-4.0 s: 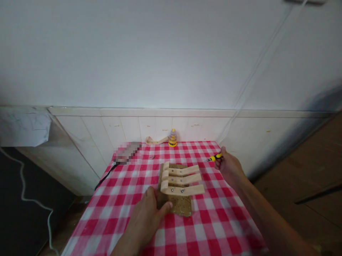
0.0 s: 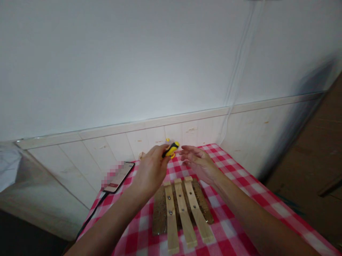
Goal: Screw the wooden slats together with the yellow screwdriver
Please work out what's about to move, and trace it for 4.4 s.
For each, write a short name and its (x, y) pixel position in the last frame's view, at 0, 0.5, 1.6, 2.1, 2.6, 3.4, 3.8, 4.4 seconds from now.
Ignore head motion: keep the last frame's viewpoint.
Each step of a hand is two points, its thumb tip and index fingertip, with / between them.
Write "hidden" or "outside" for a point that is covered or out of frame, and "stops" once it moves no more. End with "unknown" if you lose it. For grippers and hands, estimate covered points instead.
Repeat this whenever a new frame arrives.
yellow and black screwdriver: (170, 150) (148, 183) (149, 199) (154, 202) (155, 204) (157, 202) (159, 203) (163, 203)
left hand: (170, 156)/(170, 149) (155, 181)/(152, 181) (155, 198)/(154, 190) (158, 204)/(159, 194) (160, 206)/(160, 199) (162, 205)/(164, 199) (160, 208)/(160, 188) (159, 208)/(162, 194)
right hand: (184, 155)/(183, 150) (183, 169)/(189, 176) (181, 170)/(191, 177) stops

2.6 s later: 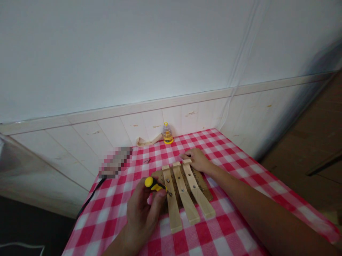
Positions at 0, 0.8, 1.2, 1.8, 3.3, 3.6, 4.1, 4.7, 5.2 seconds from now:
yellow and black screwdriver: (154, 186) (156, 184) (158, 184) (163, 184) (163, 181) stops
left hand: (159, 187)/(160, 181) (162, 187)/(164, 181) (159, 189)/(159, 170) (159, 189)/(161, 176) (163, 187)/(158, 171) (162, 188)/(158, 173) (164, 188)/(157, 171) stops

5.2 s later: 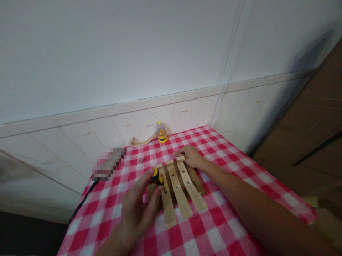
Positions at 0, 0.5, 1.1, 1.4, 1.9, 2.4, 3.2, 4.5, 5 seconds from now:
yellow and black screwdriver: (158, 178) (157, 179) (148, 177) (144, 174) stops
left hand: (156, 187)/(150, 168) (157, 185)/(148, 168) (154, 182)/(138, 164) (152, 177)/(136, 162) (146, 176)/(135, 165) (145, 177)/(136, 166) stops
right hand: (174, 153)/(185, 161) (174, 153)/(184, 160) (174, 153)/(184, 160) (173, 150)/(182, 156) (162, 154)/(164, 154) (158, 166)/(156, 165) (189, 169)/(193, 164) (184, 201)/(161, 188) (187, 225)/(162, 188)

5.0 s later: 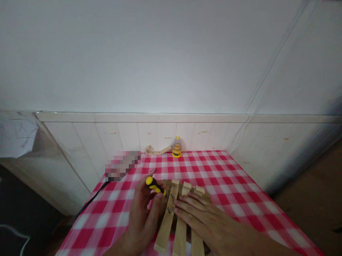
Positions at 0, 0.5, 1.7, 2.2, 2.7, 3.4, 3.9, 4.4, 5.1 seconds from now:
yellow and black screwdriver: (156, 186) (155, 185) (163, 167) (162, 175) (163, 177) (168, 182) (169, 182) stops
left hand: (157, 192)/(152, 178) (157, 191)/(150, 178) (166, 174)/(160, 160) (165, 180)/(158, 169) (165, 182)/(159, 168) (165, 184)/(163, 172) (163, 185)/(164, 174) unknown
right hand: outside/(172, 210) outside/(169, 213) (188, 246)/(167, 212) (188, 244)/(168, 215) (191, 247)/(168, 215) (191, 245)/(169, 214) stops

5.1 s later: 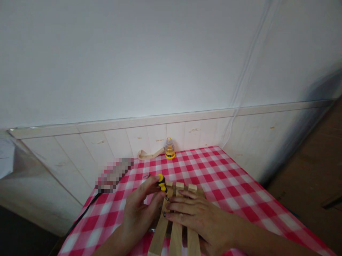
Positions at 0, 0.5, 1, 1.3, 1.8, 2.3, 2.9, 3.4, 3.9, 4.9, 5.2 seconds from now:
yellow and black screwdriver: (162, 183) (162, 183) (163, 183) (164, 183) (164, 185) (161, 185) (163, 184) (159, 189) (156, 195) stops
left hand: (160, 191)/(158, 178) (160, 190)/(157, 176) (162, 191)/(158, 177) (162, 189)/(159, 176) (161, 191)/(160, 176) (161, 191)/(157, 178) (160, 190)/(159, 176) (158, 196)/(154, 178) (155, 202)/(150, 184) stops

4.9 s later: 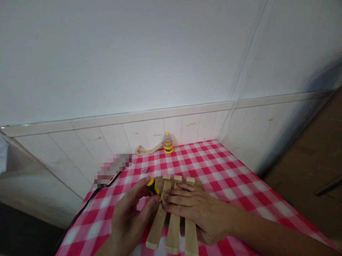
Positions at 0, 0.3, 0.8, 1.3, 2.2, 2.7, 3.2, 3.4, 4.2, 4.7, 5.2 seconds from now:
left hand: (153, 195)/(148, 179) (152, 196)/(150, 179) (154, 196)/(151, 181) (153, 194)/(148, 176) (153, 195)/(144, 179) (152, 196)/(148, 179) (152, 197)/(149, 179) (157, 199)/(150, 183) (152, 196)/(149, 180) (153, 196)/(148, 179) (154, 193)/(145, 172)

